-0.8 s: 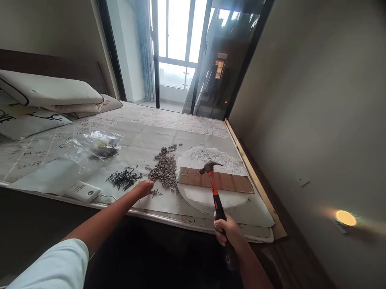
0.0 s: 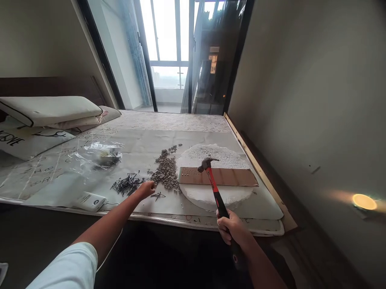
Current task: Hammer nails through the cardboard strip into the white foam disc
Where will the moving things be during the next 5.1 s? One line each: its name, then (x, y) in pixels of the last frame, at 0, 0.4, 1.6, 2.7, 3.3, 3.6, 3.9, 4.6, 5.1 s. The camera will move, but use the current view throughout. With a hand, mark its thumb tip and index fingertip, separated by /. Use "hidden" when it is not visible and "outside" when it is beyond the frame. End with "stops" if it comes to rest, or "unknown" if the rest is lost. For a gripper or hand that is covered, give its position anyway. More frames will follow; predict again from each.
red and black claw hammer: (221, 208) (222, 207) (225, 206) (209, 200) (203, 199) (208, 194) (206, 198) (220, 206) (223, 204)
small metal nail: (154, 189) (162, 181) (190, 170) (192, 172) (191, 173) hidden hidden hidden hidden
small metal nail: hidden hidden hidden hidden hidden hidden hidden (161, 193) (163, 183)
left hand: (154, 191)/(154, 190) (162, 178)/(164, 175) (192, 169)/(187, 174) (192, 172)/(188, 176) (192, 174)/(188, 178) (184, 172)/(180, 176) (172, 164)/(172, 168) (158, 194)/(160, 196) (162, 187)/(163, 187)
right hand: (218, 222)/(219, 216) (220, 220)/(219, 214) (224, 220)/(222, 213) (211, 216)/(209, 210) (208, 218)/(207, 212) (208, 215)/(207, 209) (206, 218)/(206, 212) (217, 218)/(217, 214) (221, 218)/(220, 211)

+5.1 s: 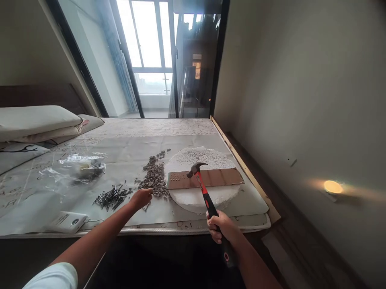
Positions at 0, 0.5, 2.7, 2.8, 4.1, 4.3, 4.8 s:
red and black claw hammer: (211, 208) (214, 208) (216, 209) (217, 208) (195, 201) (200, 199) (195, 204)
small metal nail: (151, 193) (159, 182) hidden (182, 176) (182, 178) (183, 178) (177, 178)
left hand: (151, 197)/(152, 197) (159, 182)/(159, 180) unknown
right hand: (210, 222)/(209, 216) (213, 222)/(212, 215) (216, 222)/(214, 216) (216, 222)/(214, 216) (199, 222)/(199, 216) (201, 221)/(200, 216) (201, 224)/(200, 218)

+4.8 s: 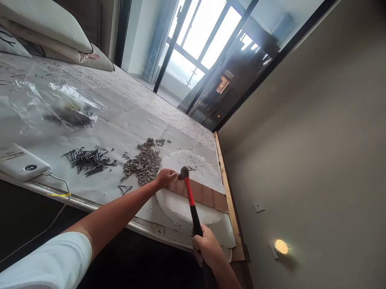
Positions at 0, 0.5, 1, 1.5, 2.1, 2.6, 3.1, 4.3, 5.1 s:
red and black claw hammer: (195, 217) (194, 218) (204, 233) (209, 234) (220, 236) (219, 236) (218, 236) (202, 218) (196, 220)
small metal nail: hidden hidden hidden (133, 178) (174, 173) (182, 176) (182, 177) (181, 181) hidden
left hand: (175, 174)/(170, 179) (175, 172)/(170, 175) (121, 185)/(117, 186) (133, 181)/(132, 182) (176, 169)/(172, 176) (184, 175)/(176, 178) (184, 176)/(176, 178) (182, 182)/(178, 184) (176, 174)/(170, 177)
right hand: (196, 242)/(196, 235) (190, 242)/(190, 235) (198, 250)/(196, 244) (205, 252)/(203, 245) (217, 252)/(214, 242) (217, 252)/(214, 242) (215, 251)/(213, 243) (201, 241)/(201, 233) (193, 245)/(192, 237)

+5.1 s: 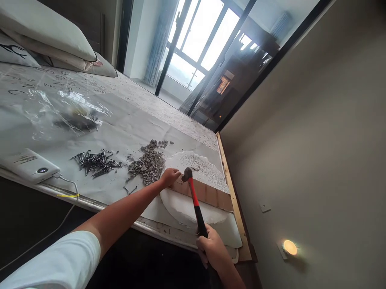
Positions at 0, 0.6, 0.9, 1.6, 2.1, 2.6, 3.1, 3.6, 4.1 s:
red and black claw hammer: (200, 218) (209, 229) (214, 231) (221, 235) (224, 234) (225, 235) (225, 233) (223, 232) (217, 229)
small metal nail: (126, 189) (126, 189) (132, 186) (146, 178) (176, 172) (186, 173) (188, 176) (186, 177) (186, 179)
left hand: (178, 173)/(173, 177) (138, 179)/(131, 183) unknown
right hand: (198, 242)/(197, 235) (203, 244)/(202, 241) (208, 248)/(207, 243) (217, 252)/(215, 246) (221, 251)/(218, 243) (223, 252)/(220, 244) (223, 251)/(220, 242) (220, 250)/(218, 242) (216, 248)/(213, 241)

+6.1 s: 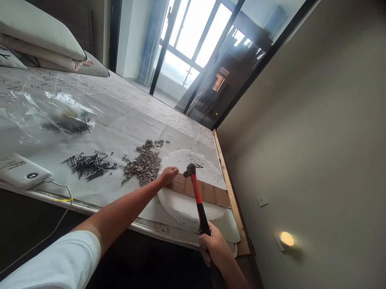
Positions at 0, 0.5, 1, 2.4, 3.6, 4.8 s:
red and black claw hammer: (203, 216) (204, 224) (213, 232) (227, 231) (222, 231) (208, 218)
small metal nail: (131, 194) (131, 194) (133, 192) (186, 174) (189, 180) (187, 183)
left hand: (176, 172)/(172, 175) (154, 167)/(149, 174) (135, 194)/(132, 196) (188, 174)/(180, 178) (189, 181)/(181, 182) (188, 183)/(182, 185)
right hand: (200, 241)/(198, 233) (199, 244)/(198, 239) (206, 249)/(204, 242) (223, 248)/(219, 239) (216, 247)/(213, 239) (206, 241)/(206, 234)

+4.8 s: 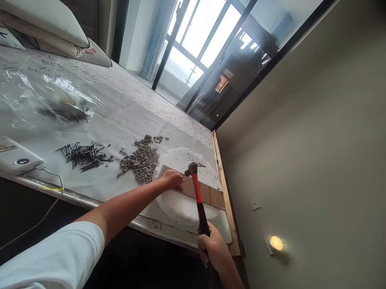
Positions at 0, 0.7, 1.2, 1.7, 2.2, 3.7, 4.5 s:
red and black claw hammer: (203, 217) (195, 217) (194, 219) (171, 217) (158, 214) stops
left hand: (184, 181)/(178, 182) (177, 172)/(173, 175) (178, 170)/(173, 172) (146, 146)/(141, 156) (142, 168)/(136, 176) (153, 184)/(162, 179) (154, 183)/(162, 179)
right hand: (199, 239)/(199, 232) (194, 240)/(194, 233) (191, 243)/(190, 236) (186, 246)/(180, 232) (169, 230)/(167, 220) (162, 177)/(164, 178) (169, 162)/(168, 163)

